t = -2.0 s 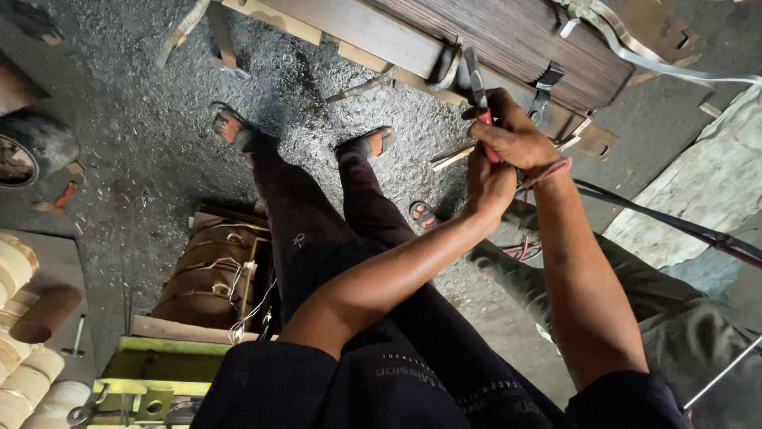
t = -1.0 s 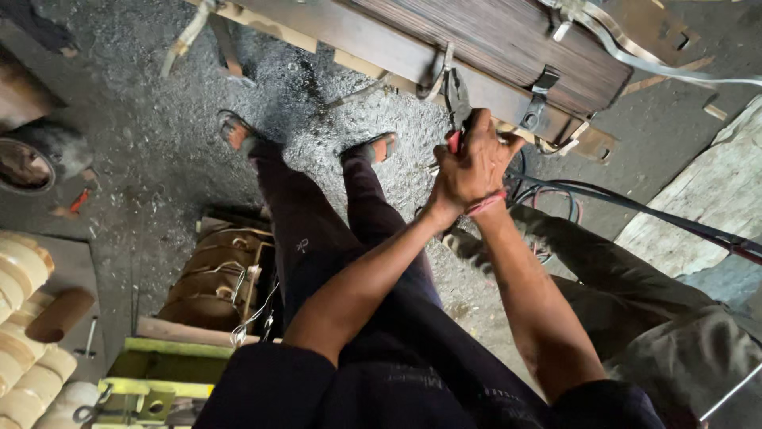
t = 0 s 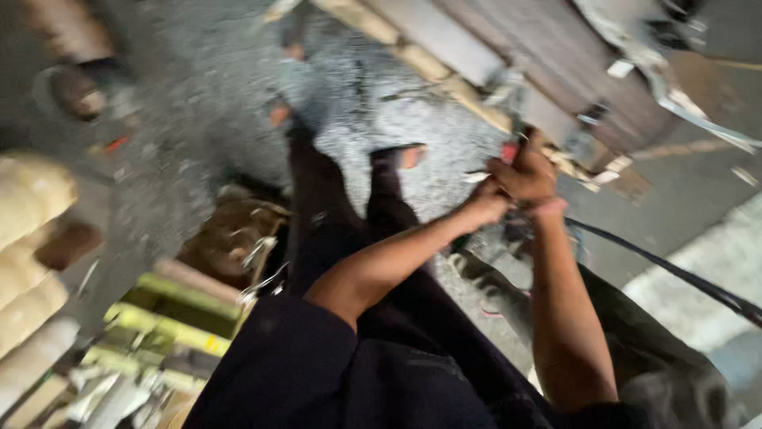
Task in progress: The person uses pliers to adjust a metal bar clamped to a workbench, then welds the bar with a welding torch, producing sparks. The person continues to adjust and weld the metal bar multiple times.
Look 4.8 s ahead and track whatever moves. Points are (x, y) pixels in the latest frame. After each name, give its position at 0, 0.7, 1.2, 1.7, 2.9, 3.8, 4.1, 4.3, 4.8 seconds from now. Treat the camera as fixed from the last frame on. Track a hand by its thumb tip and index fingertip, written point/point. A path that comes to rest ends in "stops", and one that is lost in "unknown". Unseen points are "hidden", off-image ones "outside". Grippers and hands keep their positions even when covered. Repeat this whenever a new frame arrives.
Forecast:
red-handled pliers: (513, 143) (219, 116) outside outside hidden hidden outside outside outside
flat metal paddle with square plate: (294, 30) (294, 30) (273, 13) (281, 67) (136, 19) outside outside outside outside
left hand: (519, 197)/(521, 193) (223, 139)/(221, 126) outside outside unknown
right hand: (492, 164)/(527, 141) (242, 115)/(252, 117) (284, 8)/outside (307, 17)/(302, 4) outside outside outside outside unknown

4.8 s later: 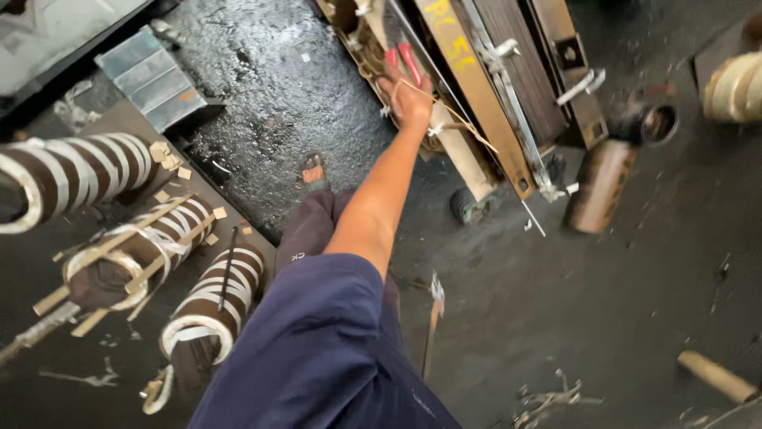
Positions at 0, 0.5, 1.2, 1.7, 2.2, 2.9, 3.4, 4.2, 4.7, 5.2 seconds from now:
flat metal paddle with square plate: (432, 328) (427, 305) (439, 337) (481, 306) (418, 275) (372, 229) (423, 176) (449, 171) (451, 182) (459, 196)
long silver bar with taped joints: (476, 26) (476, 26) (476, 26) (476, 26) outside outside outside outside outside outside
left hand: (427, 77)/(380, 56) (404, 90)/(392, 81) (305, 88)/(307, 81) outside outside outside outside outside outside outside
right hand: (453, 353)/(455, 360) (421, 365)/(420, 370) (326, 336)/(330, 339) (350, 306)/(344, 310) (267, 270)/(261, 277) (213, 221)/(215, 235) (311, 207)/(317, 222) (349, 221)/(352, 244) (355, 247)/(373, 272) (394, 277)/(401, 290)

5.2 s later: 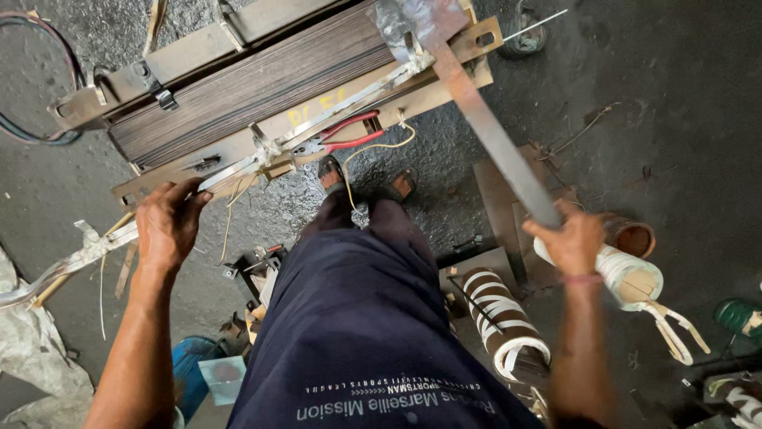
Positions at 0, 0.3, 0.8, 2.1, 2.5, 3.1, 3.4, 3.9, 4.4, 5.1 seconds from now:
red-handled pliers: (333, 137) (333, 137) (333, 137) (333, 137) (333, 137) (333, 137) (333, 137) (342, 143) (331, 209) (442, 221)
flat metal paddle with square plate: (476, 113) (465, 110) (436, 106) (431, 102) (432, 100) (445, 97) (424, 99) (428, 109) stops
long silver bar with taped joints: (214, 180) (221, 178) (218, 145) (215, 132) (221, 132) (215, 133) (212, 134) (198, 141) (146, 149) (158, 159)
left hand: (208, 196)/(198, 183) (214, 193)/(205, 179) (223, 153)/(213, 138) (213, 137)/(204, 126) (217, 135)/(207, 135) (213, 133)/(206, 132) (215, 132)/(208, 128) (202, 138)/(195, 137) (146, 150)/(136, 151) (148, 164)/(136, 166)
right hand: (526, 221)/(547, 212) (496, 211)/(514, 195) (441, 220)/(461, 210) (437, 220)/(460, 205) (438, 222)/(464, 205) (445, 221)/(476, 202) (423, 221)/(448, 220) (351, 152)/(341, 128) (329, 223)/(343, 209) (433, 249)/(457, 231)

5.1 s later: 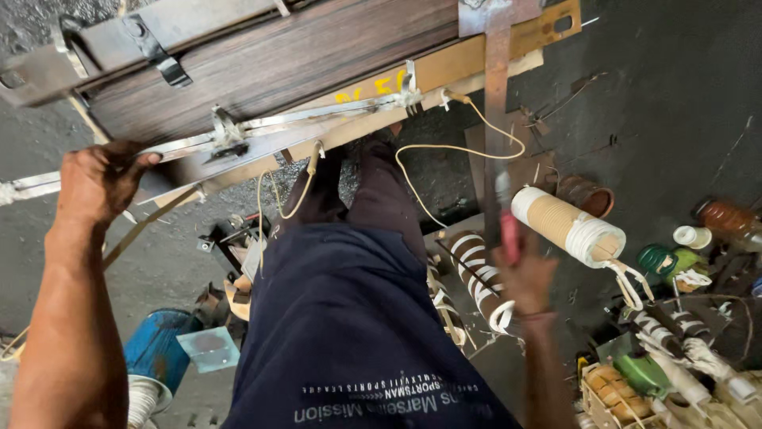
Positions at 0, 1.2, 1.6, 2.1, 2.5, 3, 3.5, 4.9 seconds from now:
red-handled pliers: (508, 224) (444, 17) (459, 34) (533, 36) (554, 62) (393, 215) (360, 96) (350, 93)
long silver bar with taped joints: (164, 151) (172, 160) (170, 163) (172, 163) (175, 159) (150, 159) (133, 150) (237, 114)
left hand: (156, 160)/(136, 161) (161, 168)/(142, 169) (158, 171)/(141, 174) (161, 174)/(140, 180) (157, 168)/(139, 170) (138, 166)/(122, 170) (119, 159)/(106, 156) (241, 112)/(224, 115)
right hand: (495, 251)/(515, 231) outside (467, 6)/(475, 5) (508, 44)/(506, 46) (471, 63)/(475, 64) (370, 200)/(384, 198) (326, 131)/(311, 102) (407, 256)/(418, 248)

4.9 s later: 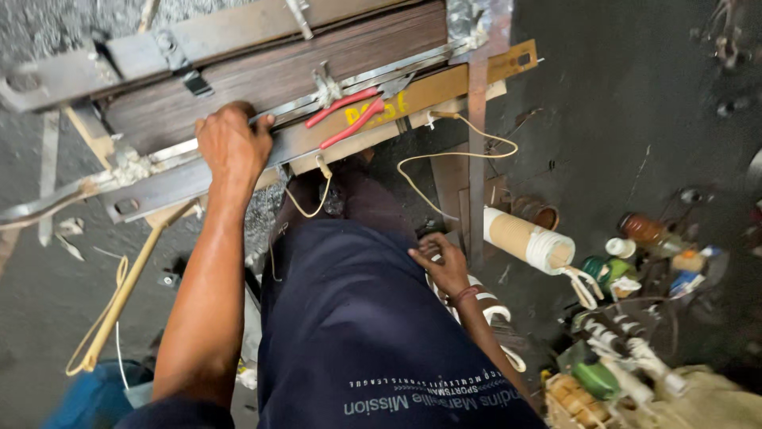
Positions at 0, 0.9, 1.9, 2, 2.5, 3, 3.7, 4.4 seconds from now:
flat metal paddle with square plate: (477, 119) (476, 112) (464, 112) (465, 113) (466, 112) (467, 107) (463, 114) (461, 112)
right hand: (413, 254)/(422, 247) (475, 236)/(486, 235) (484, 207)/(490, 209) (483, 209)/(489, 211) (486, 210)/(490, 213) (468, 217)/(495, 205) (471, 213)/(485, 210) (477, 206)/(481, 209)

